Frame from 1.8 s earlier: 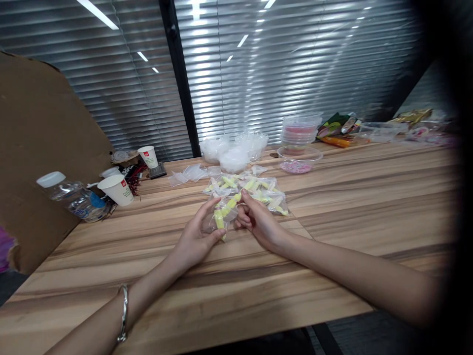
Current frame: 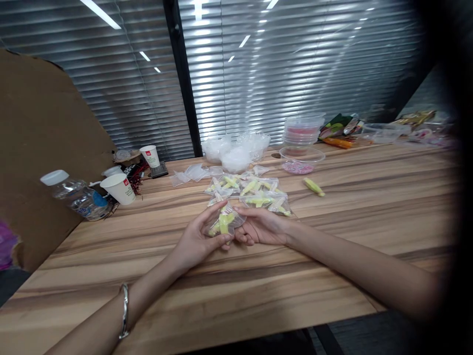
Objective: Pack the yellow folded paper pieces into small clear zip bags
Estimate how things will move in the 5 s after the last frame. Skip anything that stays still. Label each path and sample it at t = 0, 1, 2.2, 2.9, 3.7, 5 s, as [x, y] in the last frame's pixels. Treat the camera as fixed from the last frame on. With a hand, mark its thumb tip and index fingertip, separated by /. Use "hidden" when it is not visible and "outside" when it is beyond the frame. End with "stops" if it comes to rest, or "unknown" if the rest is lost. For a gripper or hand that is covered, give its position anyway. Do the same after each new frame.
left hand: [233, 237]/[227, 202] [215, 213]/[213, 210] [212, 214]/[210, 215] [215, 211]/[214, 209] [219, 214]/[216, 208] [219, 217]/[218, 209]
right hand: [236, 209]/[227, 219] [241, 223]/[223, 210] [235, 226]/[225, 209] [230, 224]/[225, 212] [232, 214]/[223, 212] [235, 228]/[225, 214]

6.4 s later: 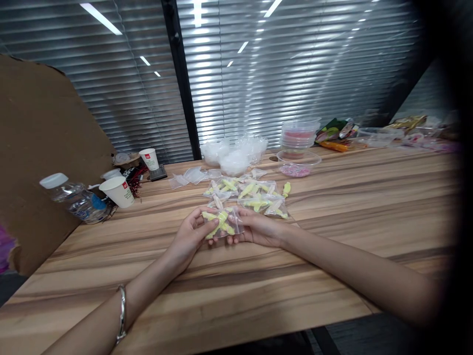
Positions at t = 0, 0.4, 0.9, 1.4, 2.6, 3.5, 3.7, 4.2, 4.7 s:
clear zip bag with yellow folded paper: [222, 223] [224, 230] [231, 242] [222, 227] [226, 242] stops
yellow folded paper piece: [220, 223] [222, 232] [228, 244] [222, 231] [224, 248] [226, 243] stops
left hand: [220, 220]/[217, 213] [226, 229]/[224, 219] [229, 239]/[228, 217] [224, 226]/[216, 200] [230, 242]/[217, 232] [225, 225]/[223, 226] [224, 225]/[218, 221] stops
right hand: [230, 220]/[220, 216] [228, 221]/[226, 228] [228, 221]/[224, 229] [228, 217]/[223, 207] [223, 225]/[224, 227] [226, 221]/[223, 216] stops

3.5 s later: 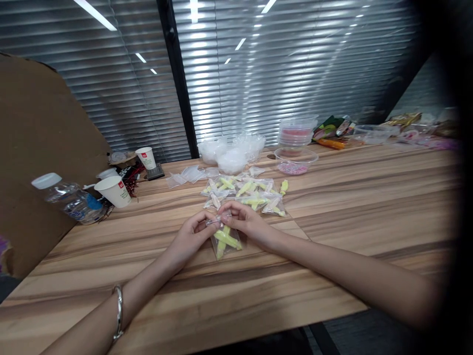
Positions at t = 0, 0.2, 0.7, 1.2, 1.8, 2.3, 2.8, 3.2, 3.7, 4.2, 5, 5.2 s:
left hand: [222, 224]/[220, 225] [221, 224]/[215, 220] [221, 225]/[214, 218] [221, 225]/[214, 217] [221, 226]/[215, 217] [221, 225]/[216, 215] [221, 225]/[215, 216] [221, 226]/[214, 216] [221, 226]/[215, 217] [220, 224]/[214, 216] [212, 218]/[205, 210] [213, 220]/[206, 213]

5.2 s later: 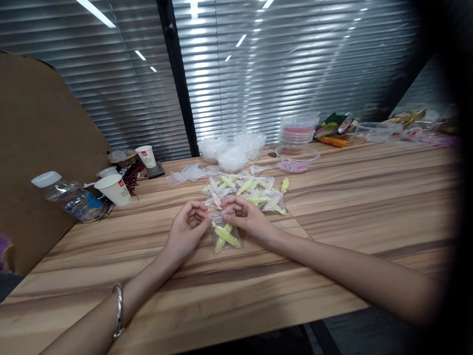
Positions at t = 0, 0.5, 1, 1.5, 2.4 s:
clear zip bag with yellow folded paper: [225, 233] [227, 237] [225, 231] [225, 242] [225, 243]
yellow folded paper piece: [222, 237] [225, 240] [223, 235] [222, 246] [221, 247]
left hand: [213, 218]/[206, 211] [217, 220]/[214, 212] [215, 218]/[209, 212] [220, 224]/[216, 214] [221, 224]/[218, 235]
right hand: [224, 218]/[224, 207] [222, 219]/[223, 210] [226, 214]/[226, 206] [223, 221]/[223, 213] [221, 222]/[218, 218]

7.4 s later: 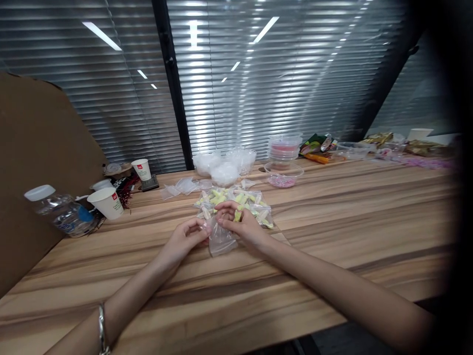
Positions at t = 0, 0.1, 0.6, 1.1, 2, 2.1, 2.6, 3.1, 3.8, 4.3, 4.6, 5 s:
yellow folded paper piece: [239, 212] [239, 212] [237, 213] [237, 212] [233, 216] [232, 216] [231, 220] [228, 225] [217, 222] [209, 233] stops
small clear zip bag: [221, 237] [221, 236] [221, 236] [222, 235] [207, 231] [207, 231] [206, 229] [201, 226] [204, 228] [205, 232] stops
left hand: [212, 229]/[211, 230] [210, 226]/[211, 231] [207, 225]/[210, 236] [206, 225]/[208, 238] [214, 243]/[211, 212] [214, 245]/[212, 216] [213, 241]/[210, 215] [211, 234]/[206, 213] [213, 238]/[210, 214] [215, 240]/[213, 216] [215, 240]/[214, 218] [216, 242]/[214, 220]
right hand: [220, 220]/[218, 208] [221, 218]/[218, 210] [222, 216]/[223, 218] [224, 214]/[223, 213] [220, 221]/[221, 223] [219, 222]/[220, 224] [221, 216]/[220, 216] [225, 220]/[224, 219] [221, 222]/[214, 218] [217, 233]/[218, 227] [216, 234]/[211, 228] [215, 232]/[213, 231]

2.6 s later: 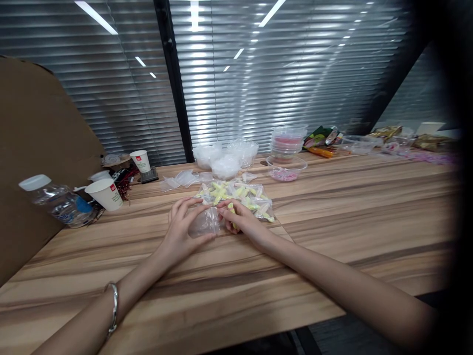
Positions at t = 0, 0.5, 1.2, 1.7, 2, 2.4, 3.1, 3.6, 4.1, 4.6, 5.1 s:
yellow folded paper piece: [232, 213] [228, 218] [217, 215] [209, 225] [207, 227] [207, 228] [206, 228] [207, 227] [205, 223] [203, 224] [204, 230]
right hand: [222, 209]/[220, 209] [225, 213]/[224, 212] [221, 215]/[215, 211] [217, 225]/[218, 219] [216, 226]/[211, 221] [215, 224]/[213, 224] [218, 222]/[216, 223] [218, 221]/[216, 220] [218, 222]/[211, 214] [217, 220]/[212, 220] [217, 230]/[211, 233]

